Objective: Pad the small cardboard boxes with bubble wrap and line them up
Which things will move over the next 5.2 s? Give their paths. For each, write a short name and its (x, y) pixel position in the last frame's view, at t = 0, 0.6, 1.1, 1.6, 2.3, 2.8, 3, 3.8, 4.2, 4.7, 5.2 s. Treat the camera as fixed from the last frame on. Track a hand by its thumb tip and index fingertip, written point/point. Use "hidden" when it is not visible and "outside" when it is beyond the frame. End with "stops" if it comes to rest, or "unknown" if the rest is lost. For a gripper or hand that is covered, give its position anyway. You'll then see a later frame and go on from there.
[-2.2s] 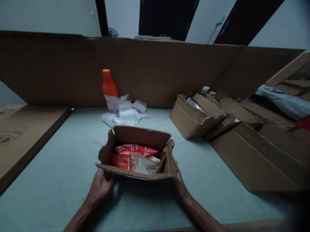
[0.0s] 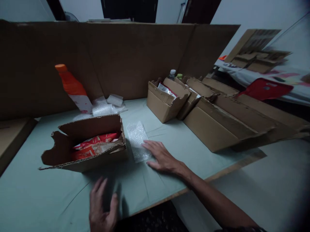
small cardboard box with red snack packets: (88, 146) (88, 146) (88, 146) (88, 146) (88, 146) (88, 146) (88, 146) (100, 147) (96, 144) (114, 130) (86, 165)
bubble wrap sheet: (139, 141) (142, 159) (141, 162) (142, 177) (139, 179) (145, 186) (155, 157) (104, 152) (104, 154) stops
left hand: (112, 194)/(106, 179) (139, 187)/(134, 166) (135, 172)/(131, 161) (136, 195)/(140, 182) (126, 191)/(120, 173) (120, 194)/(116, 175) (75, 173)/(61, 159) (69, 175)/(72, 170) (57, 180)/(37, 171) (95, 151)/(91, 141) (76, 201)/(59, 189)
right hand: (151, 160)/(144, 146) (154, 173)/(145, 165) (155, 186)/(149, 178) (149, 189)/(143, 184) (145, 183)/(141, 178) (146, 188)/(142, 182) (151, 161)/(147, 155) (99, 151)/(103, 153) (133, 123)/(130, 120) (135, 141)/(134, 135) (120, 157)/(116, 144)

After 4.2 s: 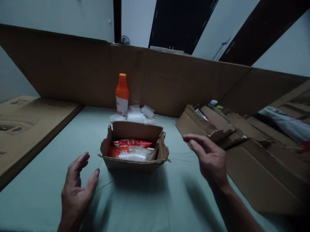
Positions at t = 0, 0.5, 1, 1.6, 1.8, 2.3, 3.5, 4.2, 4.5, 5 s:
small cardboard box with red snack packets: (135, 148) (151, 141) (123, 164) (112, 151) (78, 136) (30, 103) (56, 99) stops
small cardboard box with white and blue snack packets: (201, 125) (201, 125) (201, 125) (201, 125) (201, 125) (201, 125) (201, 125) (187, 140) (176, 158) (174, 139)
left hand: (99, 169)/(87, 154) (133, 155)/(126, 143) (102, 197)/(89, 177) (99, 180)/(77, 154) (72, 162)/(46, 143) (44, 121)/(9, 110) unknown
right hand: (181, 143)/(176, 139) (168, 160)/(165, 152) (150, 170)/(147, 155) (130, 157)/(131, 147) (104, 138)/(106, 128) (66, 138)/(65, 129) (147, 145)/(144, 141) (206, 150)/(201, 148) (242, 169)/(230, 161) (200, 154)/(187, 148)

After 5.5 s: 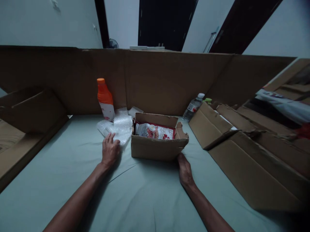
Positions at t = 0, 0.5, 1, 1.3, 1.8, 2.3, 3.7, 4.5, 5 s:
bubble wrap sheet: (121, 135) (119, 175) (119, 178) (115, 189) (116, 214) (117, 202) (114, 200) (111, 224) (123, 221)
left hand: (118, 145)/(121, 144) (118, 207)/(122, 201) (114, 210)/(118, 202) (104, 215)/(95, 195) outside/(112, 219) (104, 220)/(105, 196) (106, 214)/(108, 198) (105, 224)/(103, 196) (118, 212)/(113, 190)
right hand: (180, 152)/(172, 148) (181, 153)/(177, 149) (125, 180)/(122, 169) (121, 188)/(121, 189) (126, 230)/outside outside/(122, 210) (121, 223)/(117, 215) (123, 224)/(119, 217) (124, 224)/(122, 214)

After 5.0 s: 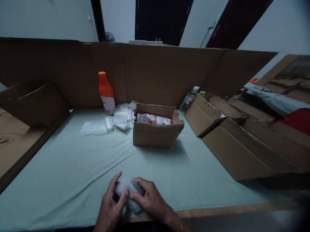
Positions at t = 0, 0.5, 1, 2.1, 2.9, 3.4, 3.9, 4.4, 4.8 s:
small cardboard box with white and blue snack packets: (156, 126) (156, 126) (156, 126) (156, 126) (157, 125) (154, 126) (156, 127) (128, 134) (135, 142)
bubble wrap sheet: (129, 193) (158, 170) (176, 99) (154, 118) (63, 122) stops
left hand: (125, 187)/(118, 173) (136, 148)/(132, 140) (138, 150)/(133, 139) (139, 150)/(134, 139) (140, 150)/(134, 139) (139, 148)/(131, 137) (140, 146)/(134, 135) (112, 163)/(102, 151) (115, 173)/(108, 160)
right hand: (131, 195)/(129, 189) (159, 170)/(155, 164) (178, 109)/(176, 106) (157, 126)/(156, 127) (172, 109)/(168, 109) (166, 146)/(167, 139) (165, 143)/(168, 136) (148, 154)/(147, 144) (151, 163)/(152, 153)

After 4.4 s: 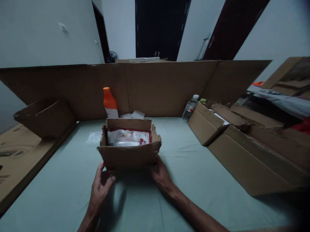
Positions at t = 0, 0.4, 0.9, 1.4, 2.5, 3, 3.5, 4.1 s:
small cardboard box with white and blue snack packets: (130, 144) (137, 152) (77, 159) (74, 156) (79, 147) (75, 146) (74, 146) (77, 139)
left hand: (114, 175)/(105, 162) (118, 185)/(111, 171) (81, 196)/(68, 190) (78, 190)/(66, 187) (85, 181)/(73, 174) (83, 181)/(73, 177) (83, 180)/(74, 176) (85, 171)/(78, 165)
right hand: (150, 165)/(149, 155) (154, 175)/(155, 163) (108, 161)/(110, 149) (106, 157)/(108, 147) (112, 158)/(111, 140) (112, 143)/(107, 137) (110, 149)/(107, 138) (107, 155)/(101, 146)

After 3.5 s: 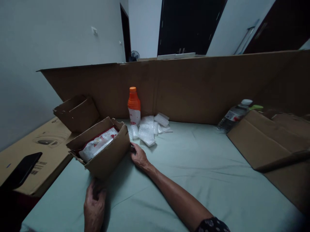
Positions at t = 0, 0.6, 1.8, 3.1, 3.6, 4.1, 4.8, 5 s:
small cardboard box with white and blue snack packets: (100, 149) (102, 142) (102, 140) stops
left hand: (105, 185)/(96, 177) (108, 175)/(100, 166) (103, 170)/(99, 164) unknown
right hand: (132, 154)/(128, 142) (128, 160)/(123, 149) (128, 145)/(126, 144) (126, 143)/(125, 133) (124, 140)/(123, 130) (124, 146)/(122, 133) (123, 150)/(121, 136) (123, 149)/(121, 136)

